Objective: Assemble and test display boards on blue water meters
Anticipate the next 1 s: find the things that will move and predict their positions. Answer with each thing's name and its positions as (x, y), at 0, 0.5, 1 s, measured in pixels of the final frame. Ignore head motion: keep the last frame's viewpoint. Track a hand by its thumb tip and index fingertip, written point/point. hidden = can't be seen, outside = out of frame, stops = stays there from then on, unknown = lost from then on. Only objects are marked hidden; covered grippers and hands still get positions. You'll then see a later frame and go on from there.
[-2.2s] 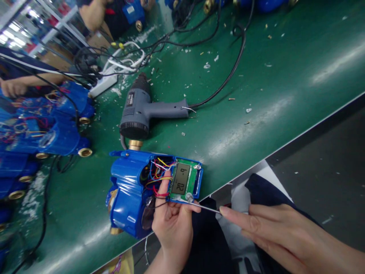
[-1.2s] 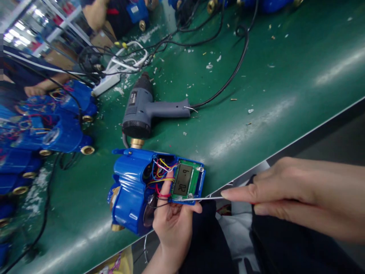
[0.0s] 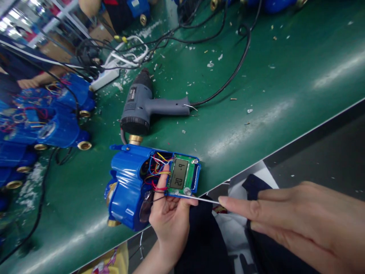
right hand: (257, 214)/(217, 203) (266, 229)/(223, 205) (260, 221)/(221, 205)

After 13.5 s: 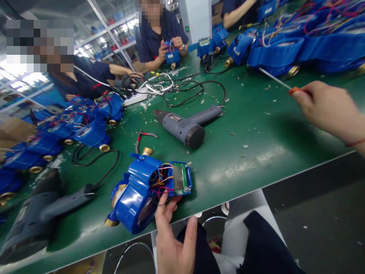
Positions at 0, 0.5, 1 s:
orange-handled screwdriver: (290, 89) (219, 169) (193, 172)
left hand: (187, 213)/(164, 195) (186, 208)/(160, 197) (186, 211)/(159, 203)
right hand: (289, 92)/(300, 95) (221, 180)/(213, 181) (198, 185)/(186, 172)

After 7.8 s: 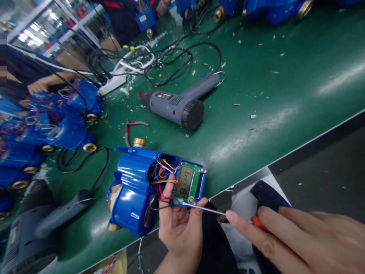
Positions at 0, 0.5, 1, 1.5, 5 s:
orange-handled screwdriver: hidden (237, 214) (177, 204) (172, 206) (237, 207)
left hand: (201, 197)/(167, 178) (199, 195)/(165, 176) (200, 196)/(173, 177) (197, 198)/(180, 183) (200, 195)/(170, 174)

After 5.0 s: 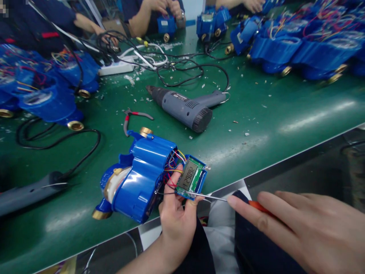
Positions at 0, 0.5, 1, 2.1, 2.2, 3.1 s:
orange-handled screwdriver: (233, 201) (230, 202) (227, 204) (215, 210) (214, 210) (209, 211)
left hand: (197, 191)/(172, 168) (198, 192)/(175, 168) (197, 191)/(179, 170) (198, 189)/(176, 168) (196, 189)/(177, 169) (191, 189)/(173, 173)

